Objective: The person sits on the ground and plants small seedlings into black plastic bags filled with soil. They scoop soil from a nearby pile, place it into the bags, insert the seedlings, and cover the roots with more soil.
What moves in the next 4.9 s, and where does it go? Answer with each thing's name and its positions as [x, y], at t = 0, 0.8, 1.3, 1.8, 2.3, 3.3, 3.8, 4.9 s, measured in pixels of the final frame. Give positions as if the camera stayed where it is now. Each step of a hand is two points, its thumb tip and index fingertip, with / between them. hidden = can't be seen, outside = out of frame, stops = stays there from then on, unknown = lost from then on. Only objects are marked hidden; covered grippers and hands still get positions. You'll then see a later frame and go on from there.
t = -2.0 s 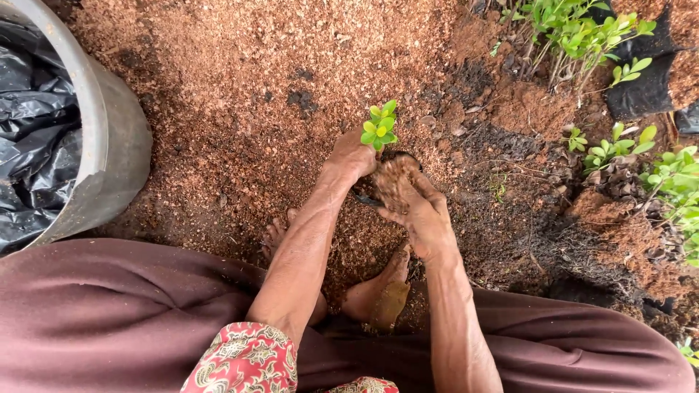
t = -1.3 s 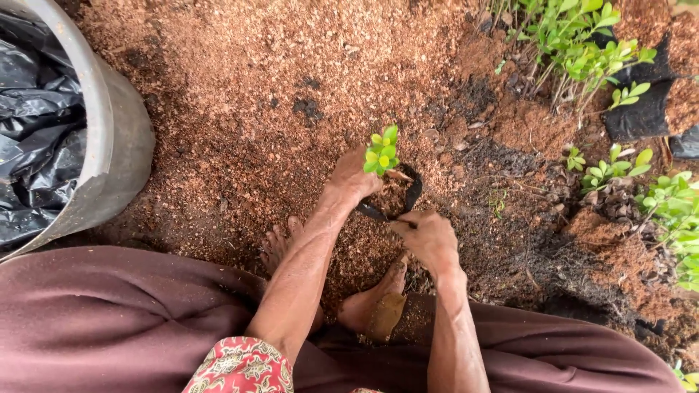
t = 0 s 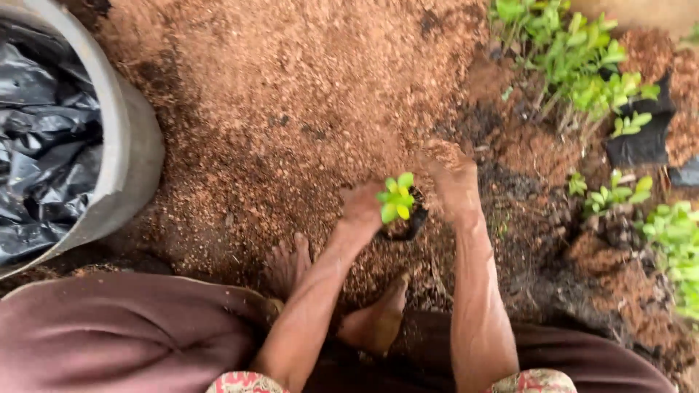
black plastic planting bag: [403, 216] [397, 233] [407, 225] [393, 223] [390, 218] [394, 235] [395, 242] [387, 232]
seedling with yellow-green leaves: [396, 199] [383, 209] [400, 221] [399, 226] [392, 214] [377, 215] [383, 218] [426, 210]
left hand: [389, 201]/[394, 206] [389, 213]/[379, 221] [398, 218]/[402, 210] [365, 203]/[363, 202] [399, 216]/[383, 201] [382, 219]/[374, 222] [384, 221]/[381, 221] [338, 182]/[337, 157]
right hand: [415, 159]/[429, 155] [411, 231]/[421, 224] [422, 223]/[426, 220] [296, 132]/[298, 68] [359, 155]/[355, 147] [399, 236]/[441, 213] [411, 246]/[427, 238] [385, 232]/[390, 222]

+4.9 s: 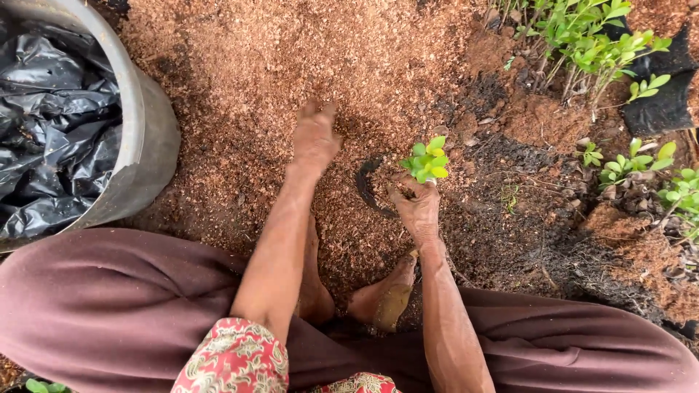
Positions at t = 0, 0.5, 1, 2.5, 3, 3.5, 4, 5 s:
seedling with yellow-green leaves: [426, 162] [443, 153] [441, 147] [446, 144] [451, 140] [439, 174] [445, 189] [453, 159]
left hand: [339, 137]/[338, 113] [351, 172]/[341, 149] [369, 211]/[371, 198] [374, 221]/[374, 206] [376, 185]/[373, 166] [372, 199]/[360, 176] [315, 129]/[286, 112] [397, 189]/[366, 147]
right hand: [386, 185]/[391, 176] [395, 182]/[400, 173] [408, 198]/[405, 175] [403, 188]/[404, 175] [402, 187]/[405, 176] [397, 195]/[397, 182] [389, 197]/[399, 186] [394, 195]/[398, 188]

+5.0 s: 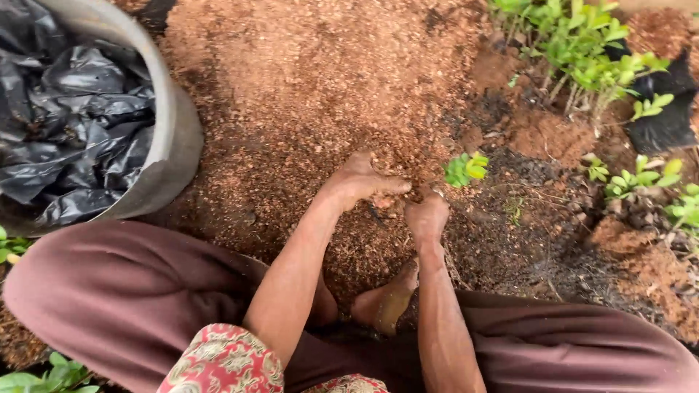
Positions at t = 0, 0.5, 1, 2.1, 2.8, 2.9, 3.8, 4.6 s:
black plastic planting bag: [393, 196] [403, 198] [395, 197] [405, 194] [407, 197] [408, 200] [414, 196] [414, 203]
seedling with yellow-green leaves: [466, 169] [464, 165] [471, 171] [475, 163] [495, 197] [491, 198] [488, 202] [481, 214]
left hand: [406, 194]/[379, 154] [385, 222]/[387, 210] [336, 211]/[334, 191] [391, 204]/[382, 183] [347, 201]/[358, 177] [352, 206]/[358, 189] [406, 217]/[388, 184] [346, 207]/[347, 196]
right hand: [407, 203]/[411, 196] [421, 207]/[422, 192] [417, 206]/[421, 185] [409, 206]/[439, 182] [424, 209]/[453, 191] [419, 207]/[451, 191] [410, 202]/[444, 191] [409, 217]/[442, 199]

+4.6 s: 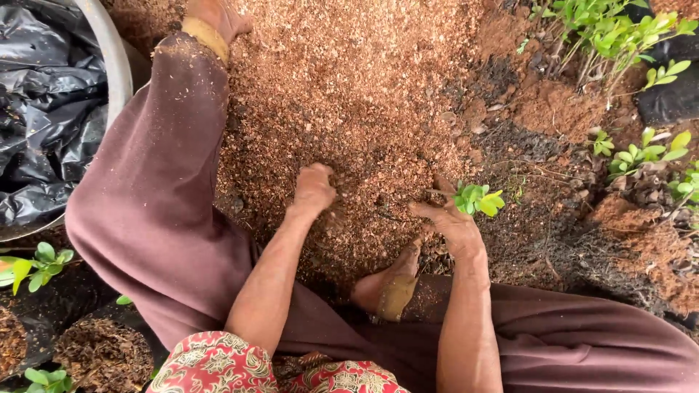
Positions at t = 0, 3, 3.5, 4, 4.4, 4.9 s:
seedling with yellow-green leaves: [477, 200] [389, 186] [389, 183] [408, 187] [409, 192] [408, 194]
left hand: [333, 192]/[333, 180] [387, 180]/[381, 152] [369, 167]/[388, 167] [384, 186]/[377, 166] [372, 195]/[368, 180] [379, 205]/[362, 194]
right hand: [402, 205]/[435, 182] [422, 136]/[433, 126] [413, 197]/[413, 185] [420, 191]/[459, 161] [393, 213]/[434, 187] [393, 205]/[409, 189]

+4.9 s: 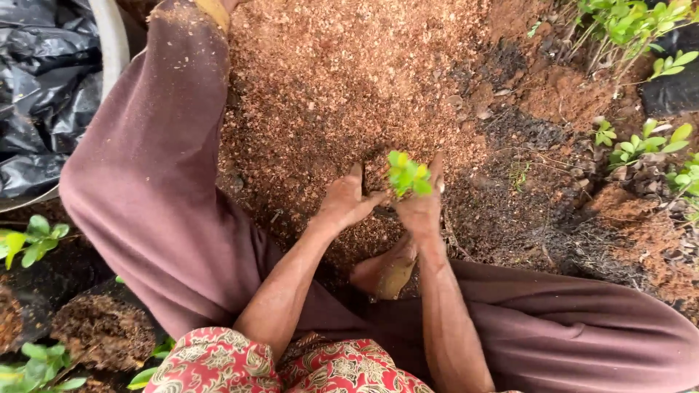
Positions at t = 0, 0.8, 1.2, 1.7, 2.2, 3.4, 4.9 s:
black plastic planting bag: [395, 178] [398, 189] [394, 190] [413, 185] [409, 181] [441, 169] outside
seedling with yellow-green leaves: [408, 176] [447, 172] [440, 171] [433, 169] [436, 164] [503, 156] outside
left hand: [379, 185]/[361, 174] [323, 188]/[331, 158] [336, 200]/[340, 182] [388, 218]/[399, 158] [398, 199]/[377, 145] [410, 158]/[406, 124] unknown
right hand: [392, 187]/[409, 171] [404, 186]/[442, 173] [398, 185]/[430, 178] [404, 184]/[430, 176] [409, 188]/[424, 173] [473, 187]/[469, 174] outside

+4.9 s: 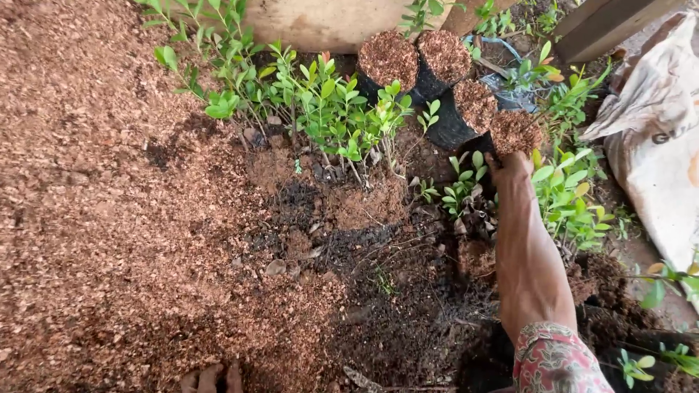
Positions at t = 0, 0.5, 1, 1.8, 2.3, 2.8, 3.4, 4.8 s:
black plastic planting bag: [507, 140] [513, 134] [519, 152] [511, 155] [511, 155] [511, 155] [511, 155] hidden
seedling with yellow-green leaves: [532, 74] [528, 73] [538, 95] [532, 92] [532, 92] [532, 92] [532, 92] hidden
seedling with green leaves and long thin stem: hidden hidden hidden [395, 127] [460, 169] [506, 188] [424, 225] [158, 369]
right hand: [512, 150]/[507, 157] [483, 178]/[506, 164] [514, 140]/[516, 147] [386, 179]/[395, 169] [424, 194]/[417, 196] [458, 205]/[448, 205] [385, 286]/[373, 284] outside

